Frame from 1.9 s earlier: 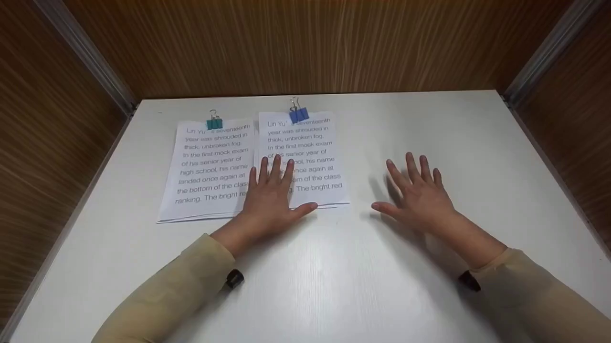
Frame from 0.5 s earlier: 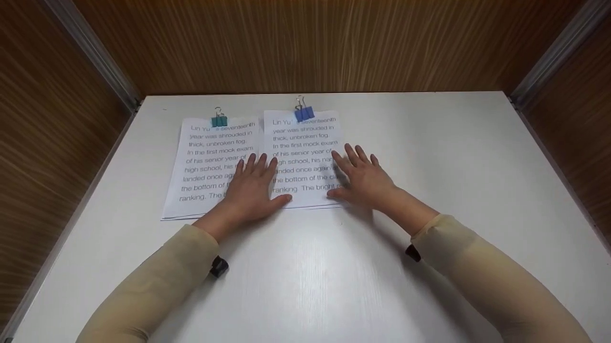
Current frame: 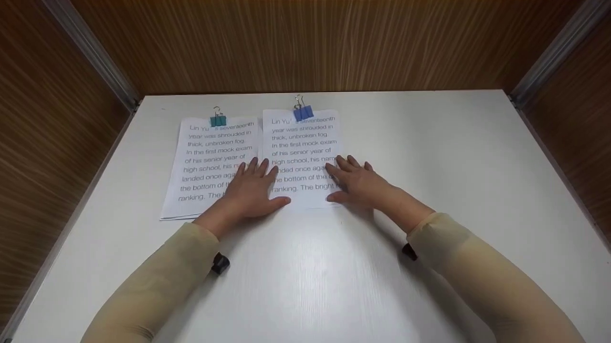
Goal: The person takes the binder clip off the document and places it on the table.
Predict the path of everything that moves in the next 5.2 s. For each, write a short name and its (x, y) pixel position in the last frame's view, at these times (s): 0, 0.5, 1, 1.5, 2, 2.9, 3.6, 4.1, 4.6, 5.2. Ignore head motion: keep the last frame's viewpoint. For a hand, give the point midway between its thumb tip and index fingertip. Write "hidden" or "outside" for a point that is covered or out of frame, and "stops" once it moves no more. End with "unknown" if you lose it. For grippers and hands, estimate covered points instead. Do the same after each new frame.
stack of printed white pages: (305, 156) (306, 158) (318, 164) (326, 169) (332, 176) (342, 192) (345, 198) stops
blue binder clip: (303, 112) (305, 114) (317, 119) (326, 123) (332, 128) (344, 140) (346, 146) stops
left hand: (289, 180) (291, 183) (303, 190) (312, 195) (318, 203) (329, 221) (331, 227) (323, 171) (318, 147) (324, 153)
right hand: (332, 179) (336, 181) (349, 189) (360, 197) unknown

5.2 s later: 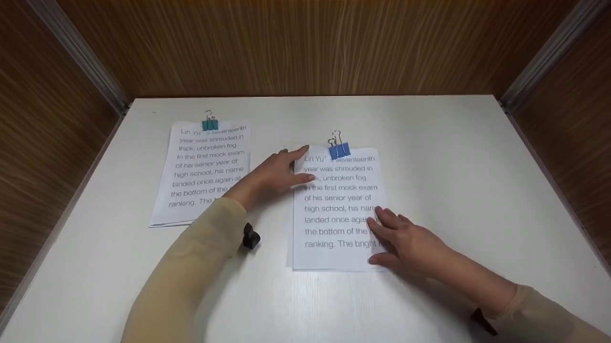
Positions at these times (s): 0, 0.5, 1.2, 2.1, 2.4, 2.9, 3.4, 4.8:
stack of printed white pages: (338, 204) (338, 203) (338, 203) (340, 201) (345, 205) (351, 220) (354, 232) (355, 235)
blue binder clip: (339, 150) (339, 149) (339, 150) (345, 140) (348, 140) (361, 149) (368, 158) (371, 149)
left hand: (317, 158) (319, 153) (317, 154) (318, 145) (319, 146) (325, 158) (330, 167) (330, 170)
right hand: (375, 237) (375, 237) (375, 237) (377, 233) (390, 184) (390, 124) (373, 127) (372, 125)

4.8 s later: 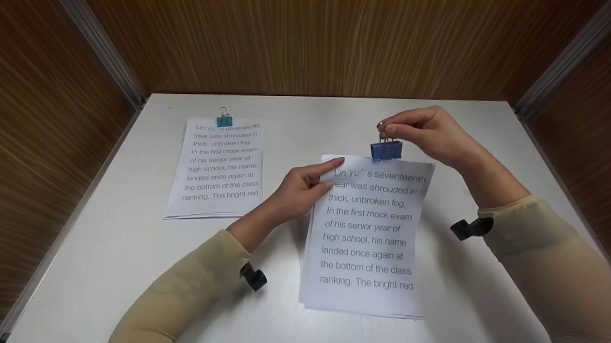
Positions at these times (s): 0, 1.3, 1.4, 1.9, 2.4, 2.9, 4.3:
stack of printed white pages: (368, 234) (358, 228) (357, 228) (357, 228) (355, 228) (355, 228) (348, 212)
blue binder clip: (386, 150) (450, 166) (452, 167) (454, 173) stops
left hand: (344, 169) (331, 167) (331, 167) (330, 166) (328, 166) (329, 167) (322, 156)
right hand: (388, 127) (461, 146) (463, 147) (465, 155) (468, 153) (465, 155) (416, 182)

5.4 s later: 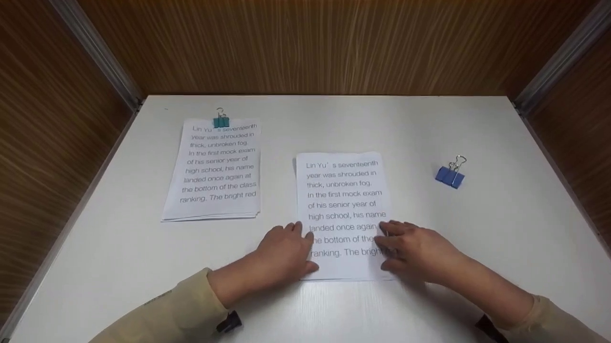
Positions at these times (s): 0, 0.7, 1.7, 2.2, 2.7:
stack of printed white pages: (344, 212) (371, 190) (389, 162) stops
left hand: (319, 247) (345, 217) (364, 185) (364, 182) (339, 178)
right hand: (384, 251) (407, 227) (421, 193) (420, 190) (416, 186)

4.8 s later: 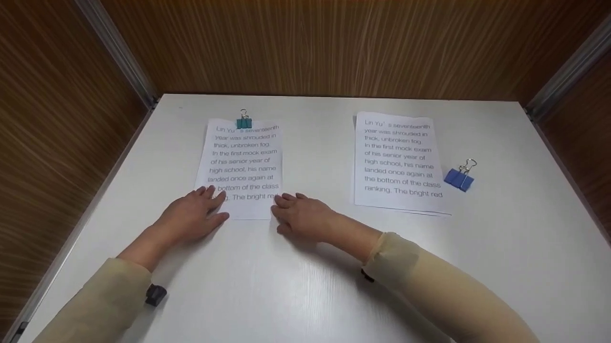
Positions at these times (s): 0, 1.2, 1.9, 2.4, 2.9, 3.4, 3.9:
printed pages with teal binder clip: (240, 168) (283, 183) stops
left hand: (230, 202) (278, 222) stops
right hand: (282, 217) (331, 236) (331, 236) (329, 236) (328, 236) (333, 178) (333, 125)

